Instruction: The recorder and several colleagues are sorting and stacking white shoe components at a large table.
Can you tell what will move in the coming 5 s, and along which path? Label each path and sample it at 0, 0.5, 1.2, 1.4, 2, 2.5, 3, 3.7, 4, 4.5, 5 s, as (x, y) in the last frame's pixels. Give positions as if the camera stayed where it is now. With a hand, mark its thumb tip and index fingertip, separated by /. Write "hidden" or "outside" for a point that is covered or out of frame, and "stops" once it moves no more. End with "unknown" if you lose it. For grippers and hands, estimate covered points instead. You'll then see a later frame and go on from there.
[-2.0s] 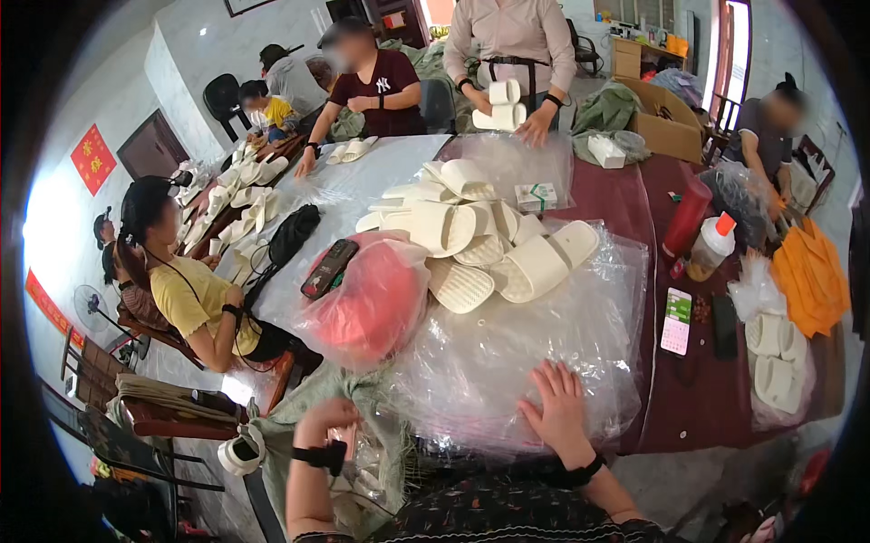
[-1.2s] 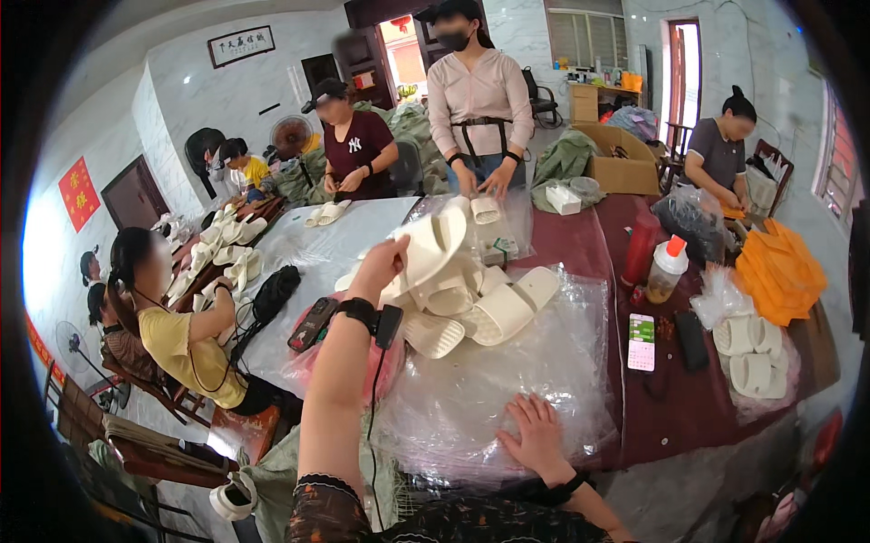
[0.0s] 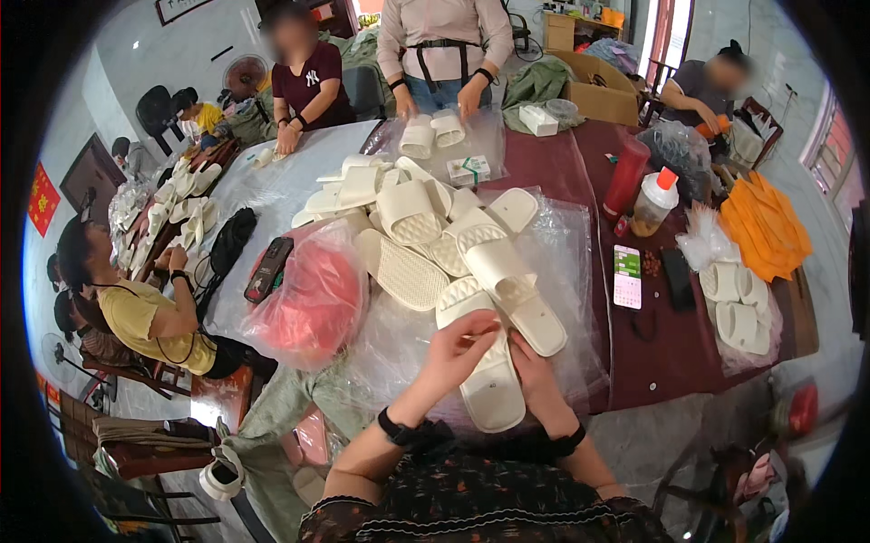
white slide slipper: (478, 353) (467, 357) (471, 339) (471, 341) (505, 334) (599, 343) (638, 381) (533, 419) (543, 402) (535, 400) (516, 358)
white slide slipper: (510, 282) (510, 282) (514, 306) (516, 304) (549, 312) hidden hidden (578, 383) (589, 368) (556, 365) (532, 348)
clear plastic bag: (469, 319) (469, 319) (469, 319) (469, 319) (469, 319) (469, 319) (469, 319) (482, 316) (476, 316) (441, 323) (430, 346)
left hand: (495, 338)/(494, 317) (450, 354)/(440, 316) (469, 343)/(430, 306) (478, 348)/(434, 306) (459, 403)/(457, 360) (527, 415)/(523, 364) (514, 386)/(512, 353) (476, 331)/(488, 333) (496, 353)/(494, 337) (506, 364)/(524, 333) (528, 370)/(541, 332)
right hand: (509, 365)/(507, 338) (523, 394)/(520, 374) (492, 341)/(508, 316) (487, 332)/(502, 311) (529, 324)/(542, 325) (617, 353)/(616, 359) (648, 389)/(640, 385) (568, 425)/(573, 409) (574, 415)/(582, 397) (551, 393)/(554, 371) (545, 365)/(559, 363)

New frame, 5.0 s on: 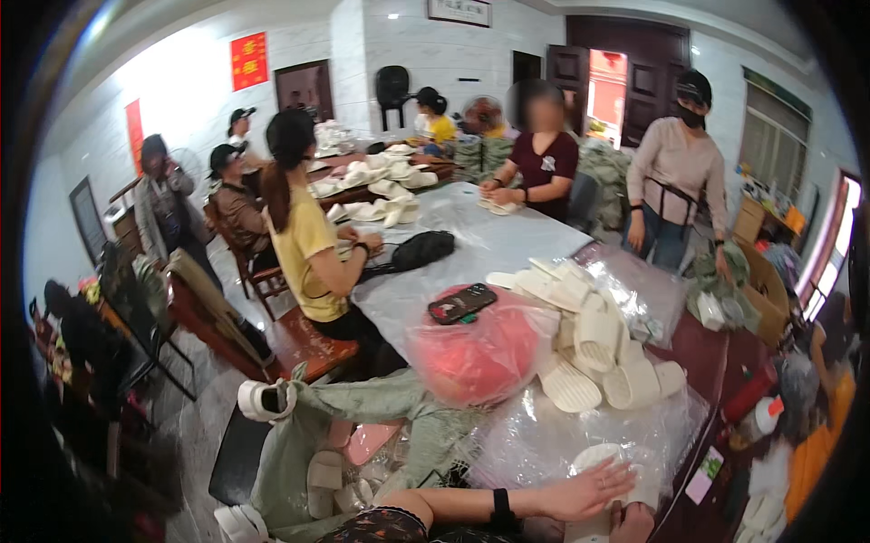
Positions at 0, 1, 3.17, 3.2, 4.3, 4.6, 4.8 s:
white slide slipper: (595, 491) (580, 446) (593, 404) (591, 407) (583, 420) stops
white slide slipper: (644, 482) (623, 447) (644, 403) (643, 410) (624, 449) stops
clear plastic bag: (578, 445) (586, 436) (605, 433) (605, 436) (592, 452) stops
left hand: (602, 504)/(635, 480) (576, 526)/(608, 514) (543, 468)/(551, 478) (543, 465)/(549, 474) (515, 454)/(520, 473) (513, 457)/(502, 441) (526, 459)/(511, 441)
right hand: (616, 507)/(624, 512) (591, 496)/(595, 484) (616, 410)/(625, 412) (614, 413)/(626, 414) outside/(561, 521) (628, 520)/(626, 515) (627, 506)/(632, 501)

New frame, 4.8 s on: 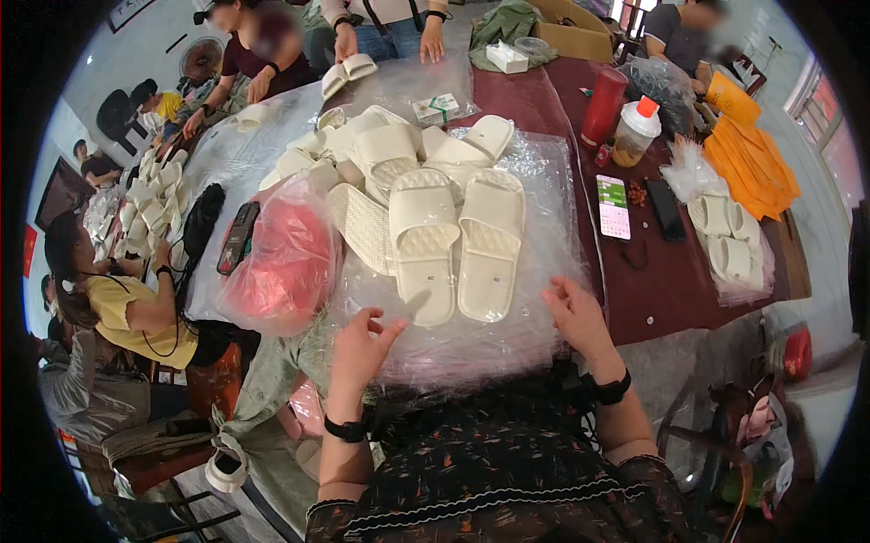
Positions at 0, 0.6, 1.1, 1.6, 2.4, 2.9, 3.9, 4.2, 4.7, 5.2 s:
white slide slipper: (424, 244) (427, 252) (428, 238) (438, 238) (452, 236) (458, 238) (411, 247) (449, 244) (429, 248) (432, 253)
white slide slipper: (491, 242) (492, 247) (497, 234) (504, 231) (503, 230) (508, 230) (458, 236) (504, 215) (475, 226) (477, 232)
clear plastic bag: (459, 271) (456, 267) (462, 246) (469, 242) (471, 238) (478, 238) (429, 247) (470, 238) (448, 244) (449, 248)
left hand: (399, 323)/(377, 314) (381, 325)/(379, 326) (371, 291)/(373, 289) (394, 296)/(387, 293) (445, 288)/(419, 271) (465, 287)/(452, 276) (417, 341)/(419, 320) (465, 311)/(464, 288) (444, 299)/(459, 289) (450, 304)/(462, 297)
right hand: (547, 291)/(551, 281) (553, 300)/(552, 303) (572, 264)/(571, 259) (578, 270)/(580, 268) (504, 314)/(518, 279) (505, 318)/(519, 284) (472, 336)/(467, 295) (490, 307)/(509, 275) (492, 335)/(494, 300) (496, 358)/(497, 302)

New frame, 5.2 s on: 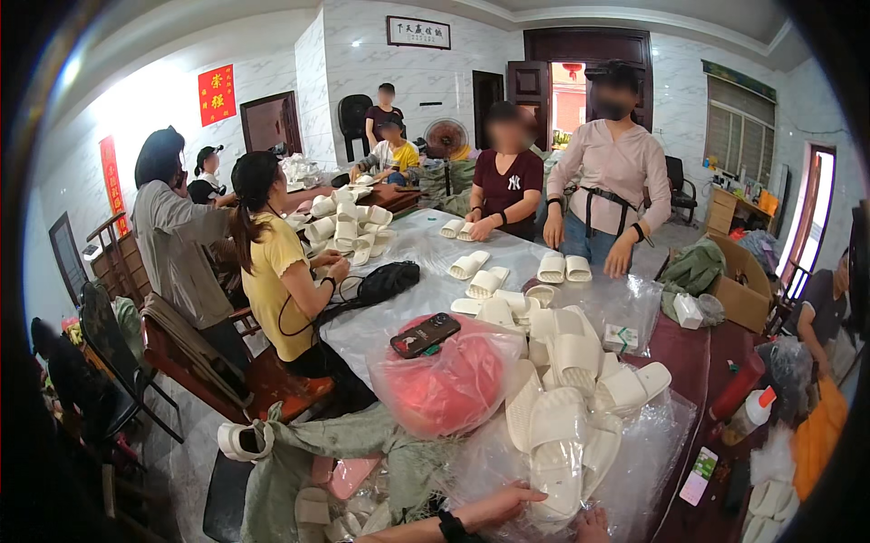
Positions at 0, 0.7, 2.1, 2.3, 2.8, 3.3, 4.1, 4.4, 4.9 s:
white slide slipper: (557, 451) (554, 454) (310, 464) (342, 497) hidden hidden hidden hidden hidden
white slide slipper: (600, 455) (598, 451) (285, 483) (329, 519) hidden hidden hidden hidden hidden
clear plastic bag: (572, 455) (570, 458) (298, 473) (339, 507) (358, 503) hidden hidden hidden hidden
left hand: (545, 493)/(553, 493) (542, 495)/(551, 492) (272, 484)/(260, 479) (311, 510)/(308, 506) (359, 474)/(368, 462) (388, 506)/(371, 486) (547, 510)/(568, 472) unknown
right hand: outside/(573, 510) outside/(573, 509) outside/(573, 508) outside/(572, 506) outside/(568, 509) (541, 540)/(572, 506) (536, 541)/(566, 509) (562, 541)/(577, 505) (569, 364)/(587, 335)

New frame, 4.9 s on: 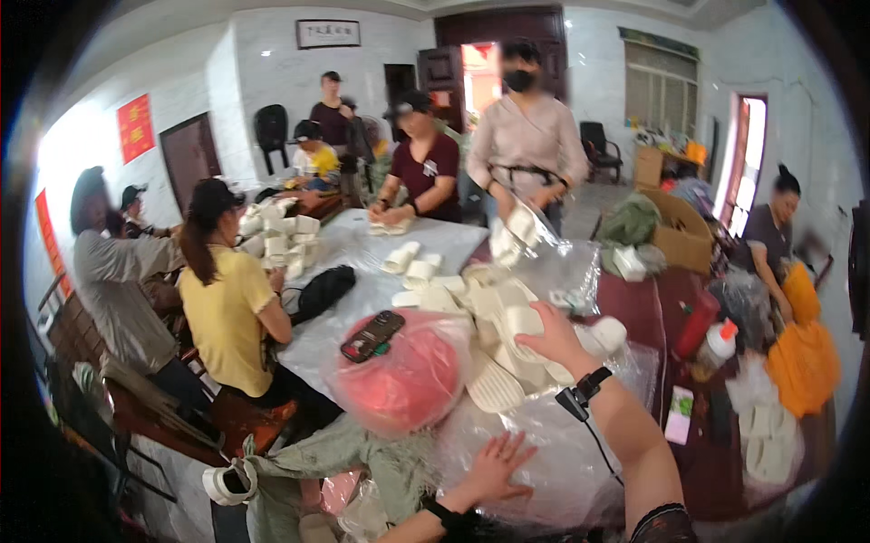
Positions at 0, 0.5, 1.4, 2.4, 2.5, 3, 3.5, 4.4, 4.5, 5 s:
white slide slipper: (527, 335) (525, 339) (573, 350) (540, 414) (539, 415) (542, 409) (600, 376) (551, 437) (553, 436) (558, 429)
white slide slipper: (593, 343) (593, 343) (620, 365) (589, 407) (588, 409) (588, 402) (592, 412) (600, 432) (605, 430) (606, 428)
right hand: (516, 338)/(528, 306) (508, 339)/(527, 316) (586, 357)/(596, 351) (560, 407)/(565, 411) (555, 417)/(572, 414) (561, 404)/(577, 400) (619, 377)/(623, 374) (569, 436)/(587, 440) (573, 436)/(592, 440) (575, 429)/(592, 437)

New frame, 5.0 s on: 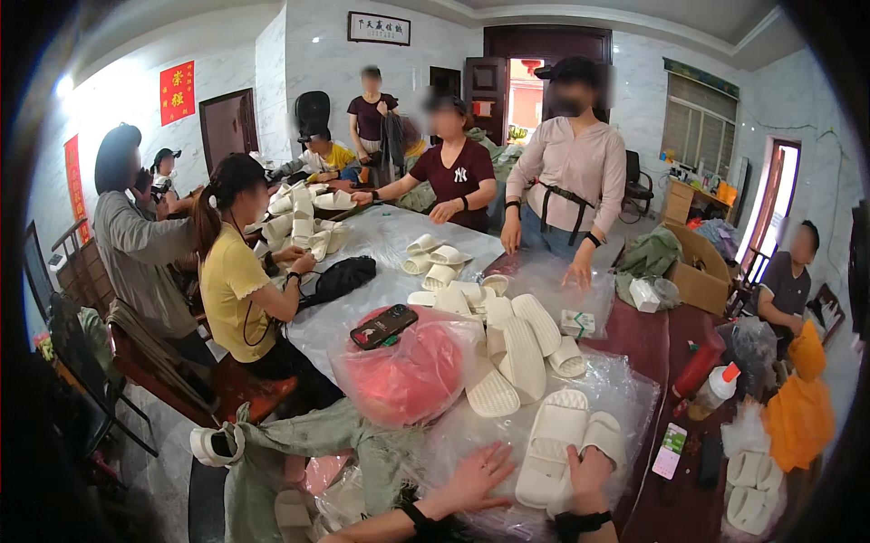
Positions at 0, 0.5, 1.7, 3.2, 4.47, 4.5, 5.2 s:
white slide slipper: (552, 445) (613, 466) (625, 483) (530, 533) (521, 501) (520, 500) (510, 482)
white slide slipper: (598, 451) hidden hidden (588, 516) (577, 485) (576, 486) (570, 488)
clear plastic bag: (537, 441) (523, 446) (542, 450) (582, 464) (563, 443) (565, 443) (593, 440)
left hand: (510, 500)/(517, 462) (512, 513)/(527, 481) (497, 481)/(501, 472) (550, 486)/(554, 479) (517, 461)/(520, 418) (517, 461)/(520, 419) (506, 400)/(514, 381)
right hand: (568, 448)/(583, 458) (629, 471)/(633, 476) (642, 494)/(650, 482) (553, 532)/(567, 531) (544, 503)/(555, 506) (543, 504)/(554, 506) (538, 501)/(545, 503)

